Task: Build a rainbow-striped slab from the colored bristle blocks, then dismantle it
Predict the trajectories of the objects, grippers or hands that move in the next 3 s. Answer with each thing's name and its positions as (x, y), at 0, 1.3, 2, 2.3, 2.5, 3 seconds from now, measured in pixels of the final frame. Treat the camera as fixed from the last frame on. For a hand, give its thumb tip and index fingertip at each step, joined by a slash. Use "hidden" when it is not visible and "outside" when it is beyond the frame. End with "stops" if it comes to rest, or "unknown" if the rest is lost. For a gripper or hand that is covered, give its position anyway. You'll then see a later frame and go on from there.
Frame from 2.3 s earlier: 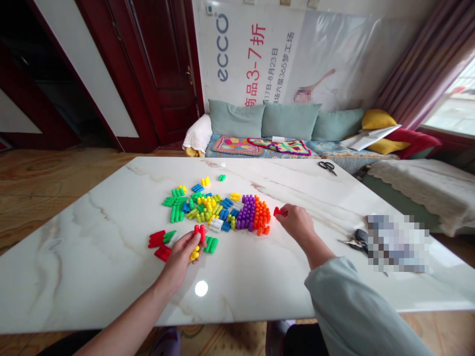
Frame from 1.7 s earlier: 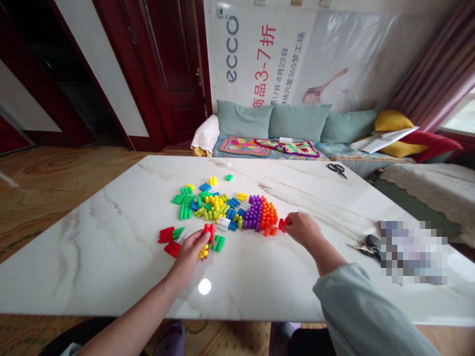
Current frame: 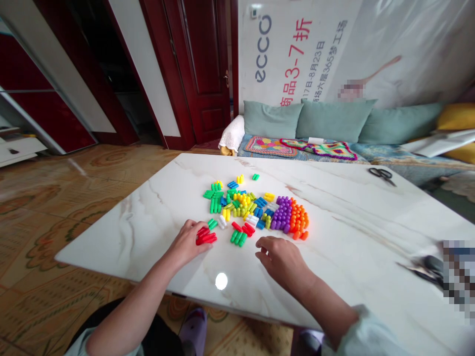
red bristle block: (203, 232) (237, 235) (215, 223) (217, 224) (219, 232) (217, 236)
red bristle block: (208, 238) (244, 254) (239, 244) (246, 252) (246, 252) hidden
left hand: (211, 244)/(210, 230) (243, 234)/(245, 237) (221, 223)/(215, 210) (224, 229)/(220, 213) (232, 233)/(231, 224) (255, 265)/(258, 257)
right hand: (262, 253)/(257, 248) (238, 240)/(247, 242) (247, 250)/(244, 238) (264, 252)/(261, 246) (262, 254)/(261, 246) (265, 248)/(259, 242)

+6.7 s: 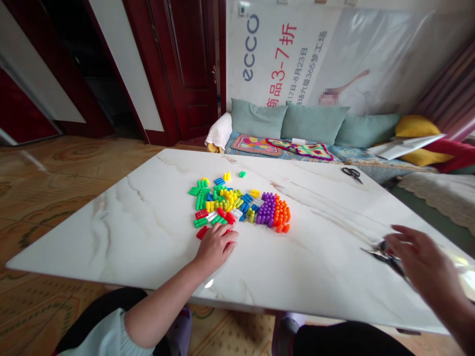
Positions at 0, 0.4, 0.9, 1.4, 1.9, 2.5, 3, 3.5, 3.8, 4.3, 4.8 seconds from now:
red bristle block: (221, 213) (221, 213) (221, 213) (221, 213) (217, 212) (207, 211) hidden hidden hidden hidden hidden
red bristle block: (232, 235) (222, 234) (211, 229) (211, 229) (211, 229) (211, 229) hidden hidden hidden hidden hidden
green bristle block: (218, 221) (218, 221) (218, 221) (218, 221) (214, 223) (200, 221) hidden hidden hidden hidden hidden
pile of mixed-color bristle blocks: (226, 199) (226, 199) (226, 199) (226, 199) (224, 200) (218, 199) (217, 200) (216, 200) (213, 200) (219, 204) (214, 206)
left hand: (234, 242)/(240, 238) (233, 241)/(238, 240) (251, 255)/(256, 236) (250, 252)/(252, 246) (248, 255)/(256, 244) (242, 242)/(245, 227) (248, 214)/(261, 205) (250, 205)/(250, 197) (256, 202)/(260, 192) (241, 181)/(238, 175) (229, 182)/(226, 184)
right hand: (397, 245)/(397, 238) (250, 253)/(251, 258) (259, 232)/(252, 225) (253, 219)/(248, 220) (231, 226)/(227, 224) (274, 252)/(268, 239) (255, 280)/(252, 265) (252, 297)/(251, 271) (252, 293)/(251, 269) (249, 303)/(250, 277) (247, 295)/(253, 273)

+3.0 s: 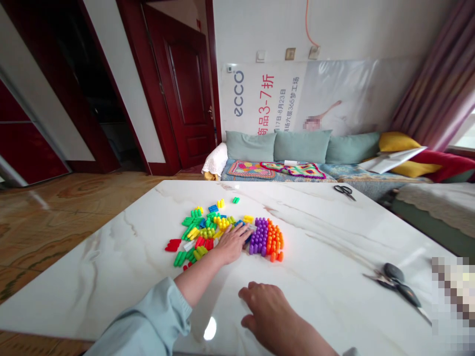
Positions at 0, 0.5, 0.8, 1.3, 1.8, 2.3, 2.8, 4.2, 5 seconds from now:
orange bristle block: (276, 257) (276, 257) (276, 257) (276, 257) (276, 257) (276, 257) (276, 257) (275, 250) (273, 247)
left hand: (241, 242)/(254, 231) (242, 232)/(242, 223) (249, 229)/(253, 218) (233, 207)/(231, 201) (222, 209)/(220, 211) (187, 255)/(194, 251) (204, 291)/(211, 288) (235, 288)/(245, 276) (236, 289)/(245, 280)
right hand: (248, 322)/(245, 303) (244, 346)/(242, 311) (244, 340)/(243, 309) (241, 354)/(243, 319) (238, 344)/(245, 313) (244, 327)/(240, 310) (271, 279)/(271, 280) (269, 251)/(278, 241) (269, 249)/(278, 238)

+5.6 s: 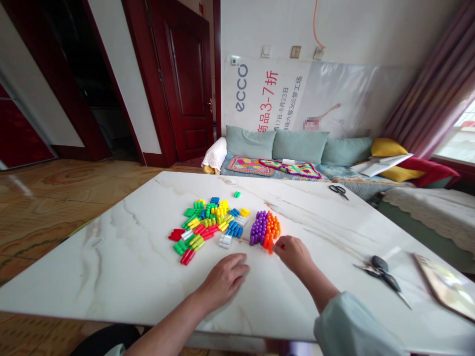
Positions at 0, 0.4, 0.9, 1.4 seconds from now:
orange bristle block: (270, 246) (258, 256) (267, 262) (278, 243)
right hand: (277, 248)/(277, 252) (262, 260)/(264, 247) (271, 271)/(265, 252) (283, 246)/(278, 239)

